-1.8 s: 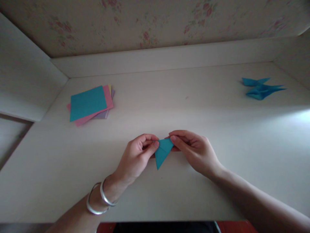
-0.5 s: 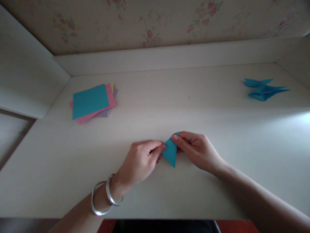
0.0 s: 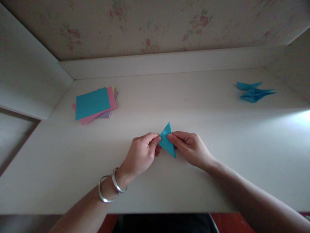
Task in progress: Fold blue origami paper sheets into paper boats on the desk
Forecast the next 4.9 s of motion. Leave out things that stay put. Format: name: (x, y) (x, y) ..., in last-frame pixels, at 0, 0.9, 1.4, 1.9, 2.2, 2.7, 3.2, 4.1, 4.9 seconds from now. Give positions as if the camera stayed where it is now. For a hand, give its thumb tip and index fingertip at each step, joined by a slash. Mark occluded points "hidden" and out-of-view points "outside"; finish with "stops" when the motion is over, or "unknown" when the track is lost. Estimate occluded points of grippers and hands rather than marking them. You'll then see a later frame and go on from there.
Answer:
folded blue origami paper: (167, 140) (158, 124) (156, 122) (158, 119) (154, 123) (159, 132) (159, 131) (161, 135) (165, 137)
left hand: (160, 138)/(162, 145) (154, 123)/(155, 128) (151, 122)/(153, 127) (147, 125)/(143, 123) (158, 130)/(150, 121) (156, 132)/(156, 116) (158, 132)/(156, 127) (158, 136)/(160, 124) (161, 145)/(164, 131)
right hand: (168, 135)/(169, 146) (165, 129)/(163, 137) (165, 132)/(162, 139) (168, 132)/(163, 135) (165, 137)/(162, 141) (163, 141)/(159, 142) (164, 137)/(158, 137) (167, 138)/(160, 130) (174, 133)/(165, 133)

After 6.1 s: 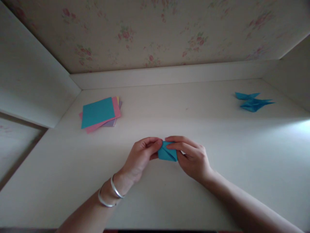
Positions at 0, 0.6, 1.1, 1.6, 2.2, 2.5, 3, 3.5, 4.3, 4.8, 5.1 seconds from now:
folded blue origami paper: (168, 151) (162, 154) (163, 156) (164, 146) (172, 148) (172, 148) (173, 146) (172, 146) (169, 146) (168, 143) (168, 143)
left hand: (165, 142)/(164, 143) (163, 143)/(162, 143) (165, 144)/(163, 139) (163, 142)/(162, 136) (169, 157)/(170, 142) (164, 147)/(168, 144) (166, 152)/(171, 147) (167, 154)/(170, 143) (162, 149)/(169, 146) (162, 148)/(166, 139) (163, 149)/(163, 136)
right hand: (177, 146)/(166, 150) (175, 148)/(164, 151) (166, 148)/(162, 147) (169, 142)/(165, 139) (173, 140)/(170, 135) (180, 141)/(172, 136) (182, 146)/(176, 137) (180, 147)/(174, 137) (175, 150)/(169, 147) (174, 147)/(171, 146) (174, 148)/(171, 144)

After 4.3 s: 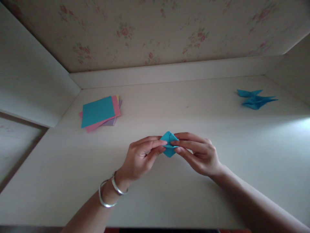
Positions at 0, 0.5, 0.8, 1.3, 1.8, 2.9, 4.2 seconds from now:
left hand: (163, 147)/(170, 144) (162, 146)/(167, 137) (163, 147)/(163, 134) (162, 148)/(171, 144) (162, 147)/(169, 135) (153, 144)/(162, 134) (160, 148)/(165, 131)
right hand: (176, 148)/(169, 145) (174, 146)/(171, 144) (175, 147)/(171, 142) (174, 148)/(171, 139) (174, 150)/(170, 139) (179, 147)/(171, 139) (179, 147)/(173, 137)

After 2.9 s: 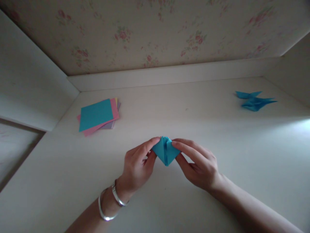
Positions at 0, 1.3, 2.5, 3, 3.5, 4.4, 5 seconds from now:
left hand: (152, 149)/(160, 139) (159, 153)/(164, 136) (161, 153)/(166, 140) (162, 154)/(167, 138) (161, 152)/(171, 141) (160, 154)/(169, 146) (164, 155)/(170, 149)
right hand: (178, 152)/(170, 144) (178, 152)/(172, 143) (180, 153)/(172, 141) (178, 152)/(169, 138) (178, 151)/(168, 141) (173, 163)/(167, 149) (172, 154)/(165, 147)

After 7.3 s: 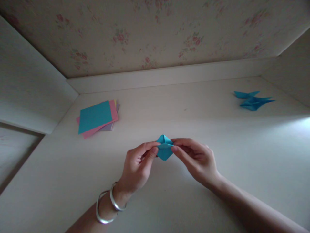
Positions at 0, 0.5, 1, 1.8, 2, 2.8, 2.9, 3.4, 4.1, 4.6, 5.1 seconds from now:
folded blue origami paper: (165, 148) (166, 147) (165, 148) (166, 150) (166, 149) (165, 151) (164, 151) (166, 151) (164, 151) (161, 154) (159, 161)
left hand: (157, 149)/(161, 146) (159, 150)/(164, 138) (162, 150)/(162, 145) (162, 148)/(160, 137) (161, 149)/(161, 138) (161, 147)/(163, 140) (159, 146)/(161, 139) (159, 146)/(161, 141) (157, 146)/(158, 143) (156, 144)/(157, 143) (160, 148)/(158, 145)
right hand: (172, 148)/(171, 146) (172, 146)/(172, 145) (170, 146)/(168, 147) (170, 146)/(170, 148) (170, 145)/(170, 147) (168, 147)/(168, 149) (168, 146)/(167, 149) (172, 147)/(171, 141) (172, 147)/(169, 147) (171, 144)/(169, 149) (168, 165)/(160, 149)

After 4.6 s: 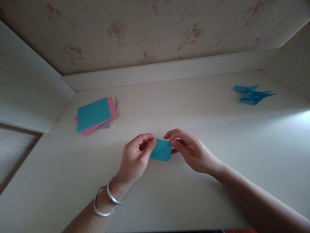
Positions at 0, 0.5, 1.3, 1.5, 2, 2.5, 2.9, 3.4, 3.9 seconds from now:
folded blue origami paper: (161, 150) (159, 156) (165, 159) (164, 155) (164, 142) (166, 149) (168, 154) (166, 143) (164, 145)
left hand: (156, 140)/(156, 138) (159, 143)/(158, 141) (164, 146)/(166, 146) (165, 147)/(166, 146) (162, 145)/(165, 150) (163, 147)/(168, 146) (167, 159)/(168, 148) (161, 147)/(166, 149) (167, 147)/(167, 156)
right hand: (170, 140)/(168, 145) (168, 160)/(160, 145) (172, 157)/(165, 156) (172, 154)/(165, 151) (170, 142)/(168, 152) (171, 148)/(163, 144) (177, 149)/(172, 146) (169, 146)/(168, 151) (165, 149)/(168, 154)

